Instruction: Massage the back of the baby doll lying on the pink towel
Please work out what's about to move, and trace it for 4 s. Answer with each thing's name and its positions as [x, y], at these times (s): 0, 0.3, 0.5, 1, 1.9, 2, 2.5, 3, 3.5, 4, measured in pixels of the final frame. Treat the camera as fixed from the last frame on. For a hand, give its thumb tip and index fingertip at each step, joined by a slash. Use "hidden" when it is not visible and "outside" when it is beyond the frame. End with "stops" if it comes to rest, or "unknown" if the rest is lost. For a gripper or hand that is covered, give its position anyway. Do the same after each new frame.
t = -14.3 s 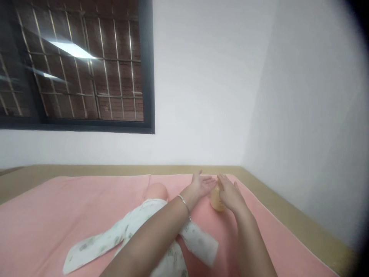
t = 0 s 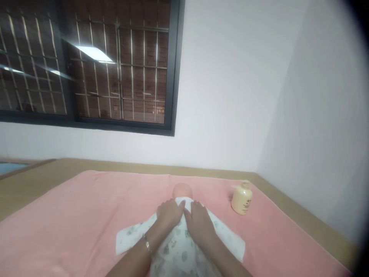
left hand: [183, 199]/[175, 208] [183, 201]/[176, 208] [182, 204]/[176, 210] [182, 205]/[176, 212] [182, 208]/[177, 212] [182, 206]/[178, 211] [180, 207]/[177, 212] [181, 210]/[178, 212] [183, 212]/[180, 212] [183, 212]/[176, 214]
right hand: [188, 208]/[191, 204] [189, 198]/[192, 209] [190, 198]/[192, 210] [191, 202]/[192, 212] [190, 209]/[190, 215] [189, 210]/[189, 218] [190, 206]/[191, 216] [191, 206]/[193, 216] [191, 204]/[192, 215] [190, 203]/[192, 214]

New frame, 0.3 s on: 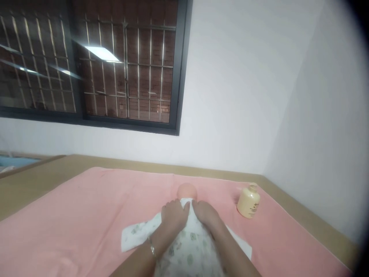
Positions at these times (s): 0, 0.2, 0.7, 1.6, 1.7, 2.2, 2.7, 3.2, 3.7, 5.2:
left hand: [187, 201]/[180, 208] [186, 204]/[180, 210] [186, 205]/[180, 212] [186, 208]/[181, 212] [186, 206]/[182, 211] [185, 207]/[182, 212] [186, 210]/[182, 212] [188, 213]/[184, 212] [187, 212]/[181, 214] [188, 209]/[184, 213]
right hand: [193, 198]/[197, 209] [195, 198]/[197, 210] [196, 202]/[197, 212] [195, 210]/[194, 215] [194, 210]/[194, 218] [195, 207]/[196, 217] [196, 207]/[197, 216] [195, 205]/[197, 216] [195, 203]/[197, 215] [195, 215]/[195, 221]

